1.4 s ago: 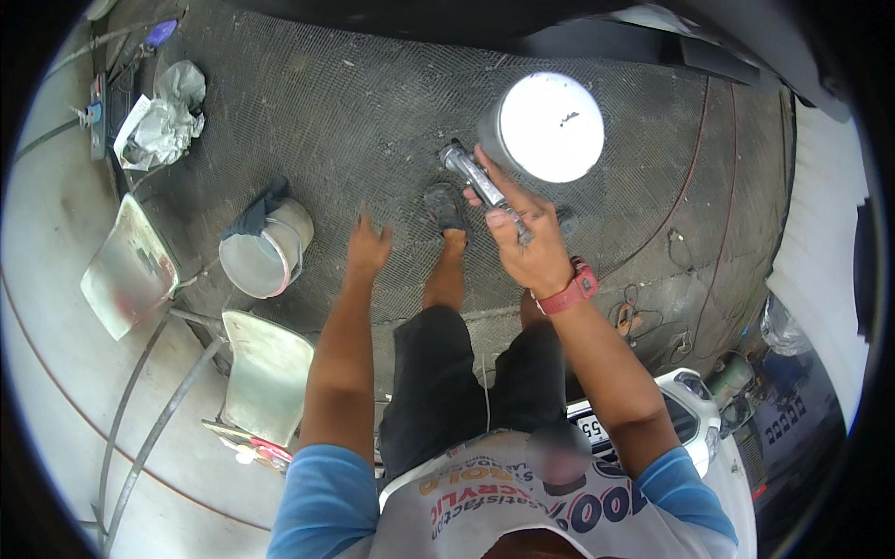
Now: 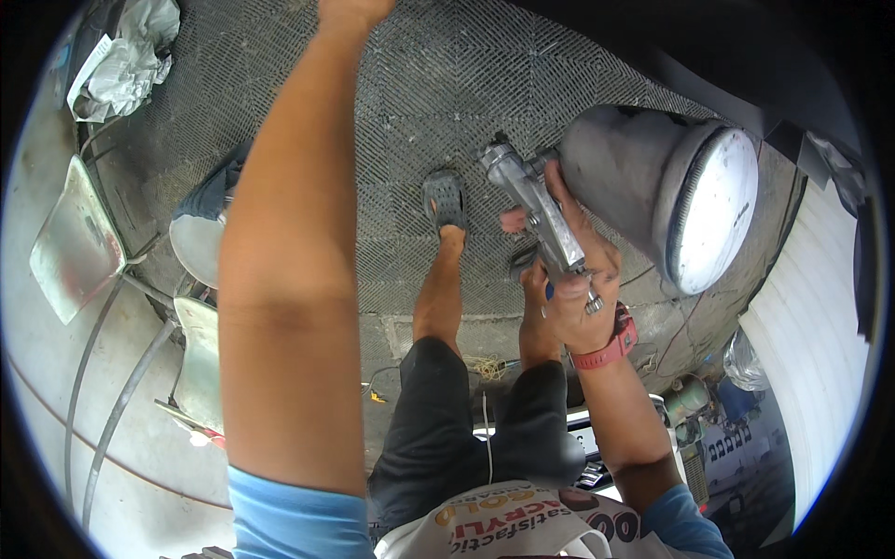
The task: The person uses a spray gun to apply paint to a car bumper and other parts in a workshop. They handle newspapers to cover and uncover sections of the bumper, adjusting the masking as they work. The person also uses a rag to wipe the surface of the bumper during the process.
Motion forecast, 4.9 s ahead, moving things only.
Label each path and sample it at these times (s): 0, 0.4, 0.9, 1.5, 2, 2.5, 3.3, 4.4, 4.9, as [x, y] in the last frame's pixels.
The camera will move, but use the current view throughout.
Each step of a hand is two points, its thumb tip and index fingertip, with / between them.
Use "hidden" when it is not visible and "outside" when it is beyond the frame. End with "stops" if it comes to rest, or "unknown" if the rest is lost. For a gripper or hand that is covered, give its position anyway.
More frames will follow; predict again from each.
metal paint spray gun with cup: [608, 203] [618, 209] [628, 211] [637, 217] [648, 232] [621, 302] [692, 473] [768, 424] [741, 434]
left hand: outside [424, 13]/outside [506, 71]/outside [519, 37]/outside [494, 156]/[491, 101] [367, 404]/[357, 388] [440, 405]/[425, 379] [732, 436]/[720, 417] [807, 348]/[808, 314]
right hand: [575, 273]/[551, 171] [584, 288]/[561, 171] [601, 287]/[571, 173] [603, 292]/[581, 178] [602, 293]/[583, 202] [577, 351]/[589, 286] [667, 494]/[685, 463] [762, 445]/[762, 419] [750, 424]/[745, 418]

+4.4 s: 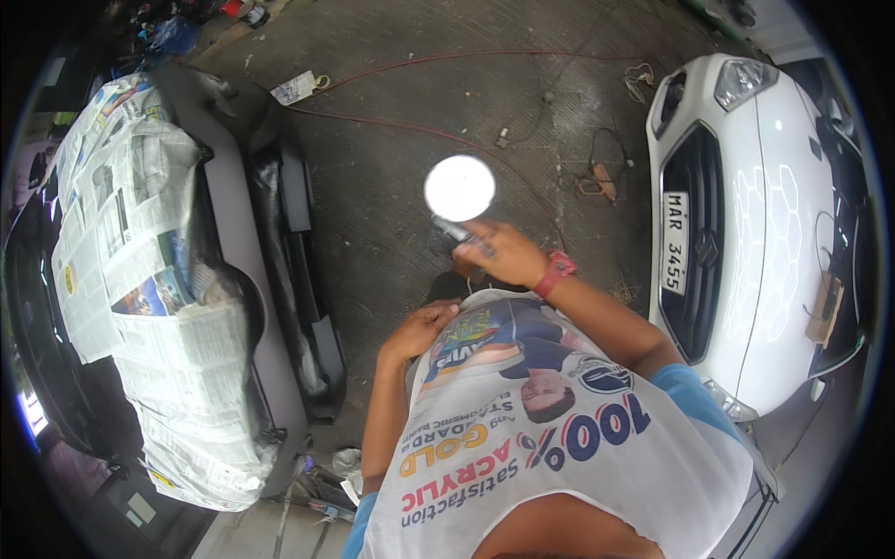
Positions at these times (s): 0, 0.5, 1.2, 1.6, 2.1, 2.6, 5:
metal paint spray gun with cup: [459, 207] [560, 116] [527, 27] [533, 15] outside [478, 6] hidden
left hand: [456, 308]/[459, 305] [367, 226]/[359, 215] [338, 83]/[328, 90] [338, 12]/[334, 22] [374, 32]/[359, 46] [419, 20]/[398, 29] unknown
right hand: [459, 250]/[459, 220] [523, 137]/[537, 119] [496, 38]/[509, 40] [498, 30]/[513, 24] outside [470, 18]/[476, 15] [56, 246]/[50, 259]

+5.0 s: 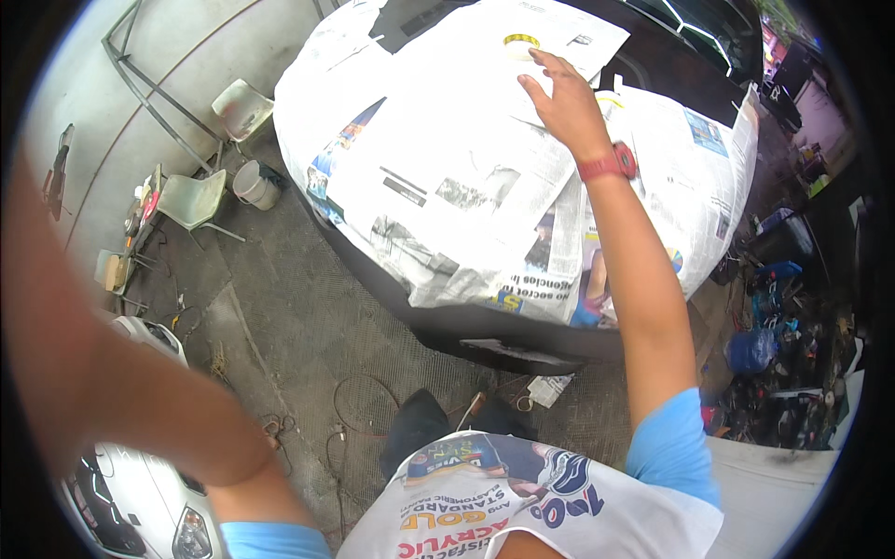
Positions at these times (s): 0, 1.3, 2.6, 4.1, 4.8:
masking tape roll with yellow core: [522, 46] outside [219, 309] [192, 281] [188, 289]
loose newspaper sheet: [510, 67] [389, 21] [180, 361] [182, 290] [187, 285]
right hand: [523, 81]/[532, 56] outside [214, 312]/[222, 292] [187, 297]/[190, 288] [181, 304]/[184, 296]

